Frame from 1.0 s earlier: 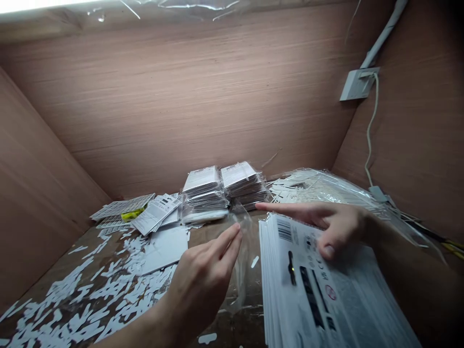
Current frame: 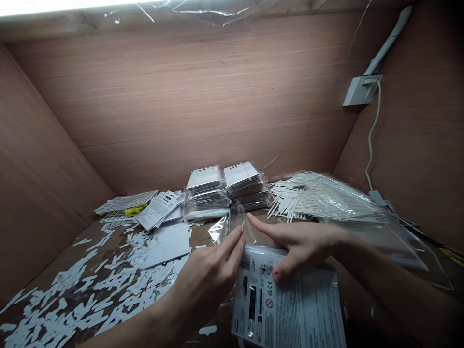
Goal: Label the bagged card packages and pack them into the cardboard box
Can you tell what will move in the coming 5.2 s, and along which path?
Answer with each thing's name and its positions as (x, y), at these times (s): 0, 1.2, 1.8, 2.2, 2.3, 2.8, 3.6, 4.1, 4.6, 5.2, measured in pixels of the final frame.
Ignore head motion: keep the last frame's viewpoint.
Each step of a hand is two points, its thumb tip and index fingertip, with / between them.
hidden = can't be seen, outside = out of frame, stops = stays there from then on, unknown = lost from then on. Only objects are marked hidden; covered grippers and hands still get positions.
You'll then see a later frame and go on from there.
stack of printed cards: (289, 302) (286, 291) (281, 287) (280, 289) (281, 291) (284, 293) (284, 285) (271, 271) (252, 231) (240, 243)
clear plastic bag: (231, 232) (219, 220) (195, 186) (182, 177) (172, 171) (171, 174) (197, 186) (238, 231) (237, 224) (213, 242)
left hand: (221, 263)/(246, 234) (220, 226)/(240, 223) (229, 222)/(229, 225) (235, 230)/(236, 224) (235, 232)/(237, 224) (226, 225)/(225, 237) (229, 254)/(240, 218) (247, 250)/(245, 237) (230, 232)/(223, 222) (222, 266)/(229, 248)
right hand: (279, 287)/(251, 212) (296, 270)/(269, 252) (282, 270)/(245, 226) (287, 273)/(241, 221) (289, 275)/(240, 220) (286, 277)/(243, 219) (290, 262)/(257, 237) (262, 243)/(254, 232) (240, 263)/(233, 234) (263, 254)/(256, 254)

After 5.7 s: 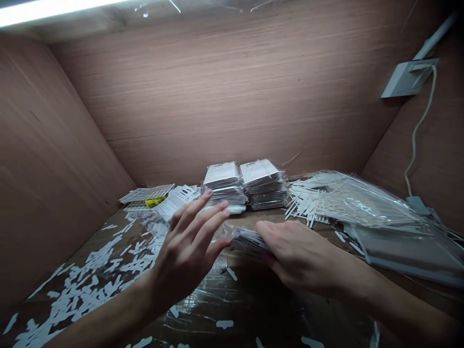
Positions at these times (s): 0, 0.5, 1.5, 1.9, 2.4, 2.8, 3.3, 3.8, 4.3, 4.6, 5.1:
stack of printed cards: (250, 242) (233, 256) (239, 260) (249, 242) (242, 218) (239, 206) (244, 209) (241, 219) (257, 225) (247, 223) (251, 226)
clear plastic bag: (232, 239) (218, 254) (231, 260) (238, 247) (239, 221) (237, 208) (243, 211) (239, 221) (252, 226) (245, 225) (249, 228)
left hand: (224, 238)/(228, 219) (223, 260)/(232, 252) (217, 254)/(228, 233) (222, 252)/(216, 225) (221, 253)/(228, 208) (241, 237)/(233, 207) (253, 236)/(237, 202) (252, 240)/(236, 196) (246, 231)/(233, 180) (241, 235)/(242, 175) (257, 247)/(246, 228)
right hand: (275, 256)/(268, 254) (258, 267)/(249, 266) (249, 275)/(225, 232) (266, 252)/(268, 215) (253, 211)/(256, 198) (255, 206)/(245, 193) (252, 218)/(239, 200) (249, 235)/(246, 228) (268, 205)/(262, 202) (258, 208)/(259, 207) (278, 229)/(258, 217)

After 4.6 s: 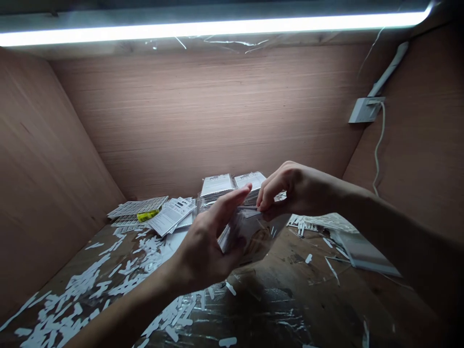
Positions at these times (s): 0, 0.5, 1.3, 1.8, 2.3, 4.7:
stack of printed cards: (252, 232) (256, 236) (247, 248) (251, 253) (247, 252) (236, 263)
clear plastic bag: (251, 234) (254, 238) (247, 249) (251, 255) (247, 253) (239, 272)
left hand: (247, 244)/(248, 189) (262, 255)/(250, 238) (263, 260)/(261, 238) (266, 267)/(263, 242) (264, 263)/(261, 249) outside
right hand: (261, 218)/(262, 217) (281, 237)/(263, 226) (257, 243)/(252, 224) (267, 262)/(242, 238) (247, 254)/(240, 243) (265, 305)/(258, 306)

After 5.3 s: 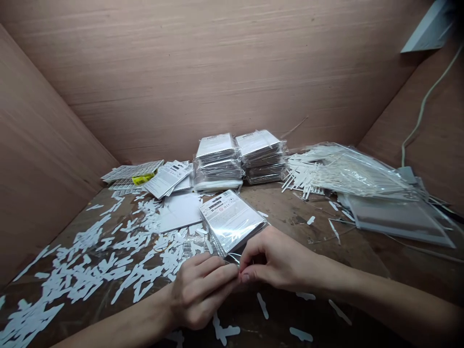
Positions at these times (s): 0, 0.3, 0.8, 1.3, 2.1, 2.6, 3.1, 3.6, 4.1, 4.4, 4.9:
stack of printed cards: (231, 222) (230, 224) (232, 225) (232, 225) (242, 201) (238, 202) (237, 202) (234, 203) (213, 206) (211, 220) (228, 182)
clear plastic bag: (232, 229) (232, 229) (234, 230) (234, 230) (243, 206) (239, 206) (238, 206) (235, 208) (213, 205) (210, 217) (228, 186)
left hand: (233, 287)/(242, 283) (231, 279)/(237, 277) (238, 288)/(237, 282) (243, 286)/(245, 287) (246, 237)/(252, 233) (247, 240)/(252, 236) (249, 239)/(251, 237) (244, 237)/(246, 239) (199, 192)/(193, 198) (197, 187)/(186, 192) (201, 247)/(171, 160)
right hand: (243, 279)/(240, 279) (243, 278)/(247, 285) (248, 275)/(249, 282) (250, 287)/(246, 293) (260, 233)/(251, 232) (260, 228)/(254, 240) (263, 230)/(258, 242) (370, 121)/(350, 154) unknown

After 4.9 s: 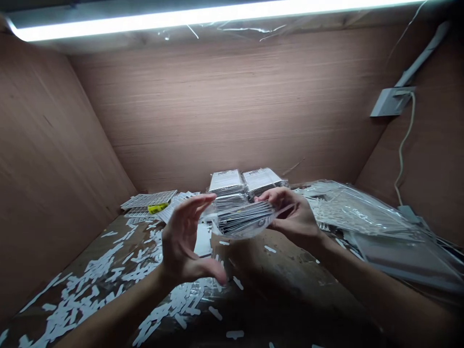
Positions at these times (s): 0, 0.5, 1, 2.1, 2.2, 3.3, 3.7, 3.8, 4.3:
stack of printed cards: (244, 217) (246, 231) (241, 236) (240, 243) (240, 242) (247, 236) (245, 248) (248, 251) (247, 261)
clear plastic bag: (244, 220) (246, 241) (241, 245) (241, 250) (241, 247) (247, 237) (245, 246) (247, 250) (246, 262)
left hand: (227, 273)/(208, 201) (241, 260)/(234, 222) (236, 258)/(235, 228) (237, 265)/(233, 237) (235, 258)/(235, 237) (234, 248)/(237, 240) (224, 249)/(237, 250) (225, 255)/(235, 258) (227, 275)/(222, 288)
right hand: (260, 228)/(269, 205) (267, 238)/(277, 212) (260, 244)/(264, 215) (258, 255)/(257, 227) (257, 261)/(256, 227) (259, 249)/(258, 234) (264, 231)/(259, 239) (266, 237)/(261, 236) (270, 259)/(266, 260)

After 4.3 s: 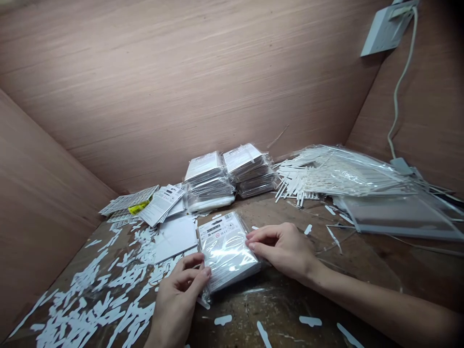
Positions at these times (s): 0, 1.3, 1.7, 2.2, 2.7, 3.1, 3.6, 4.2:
stack of printed cards: (227, 251) (230, 223) stops
clear plastic bag: (227, 252) (231, 223) stops
left hand: (208, 270)/(206, 283) (232, 185)/(233, 166) (234, 172)/(237, 162) (235, 170)/(238, 157) (236, 169)/(239, 156) (236, 167)/(237, 155) (236, 168)/(236, 155) (238, 177)/(239, 157)
right hand: (250, 246)/(247, 247) (269, 159)/(265, 156) (257, 163)/(257, 146) (255, 160)/(254, 150) (270, 172)/(260, 156) (261, 163)/(260, 151) stops

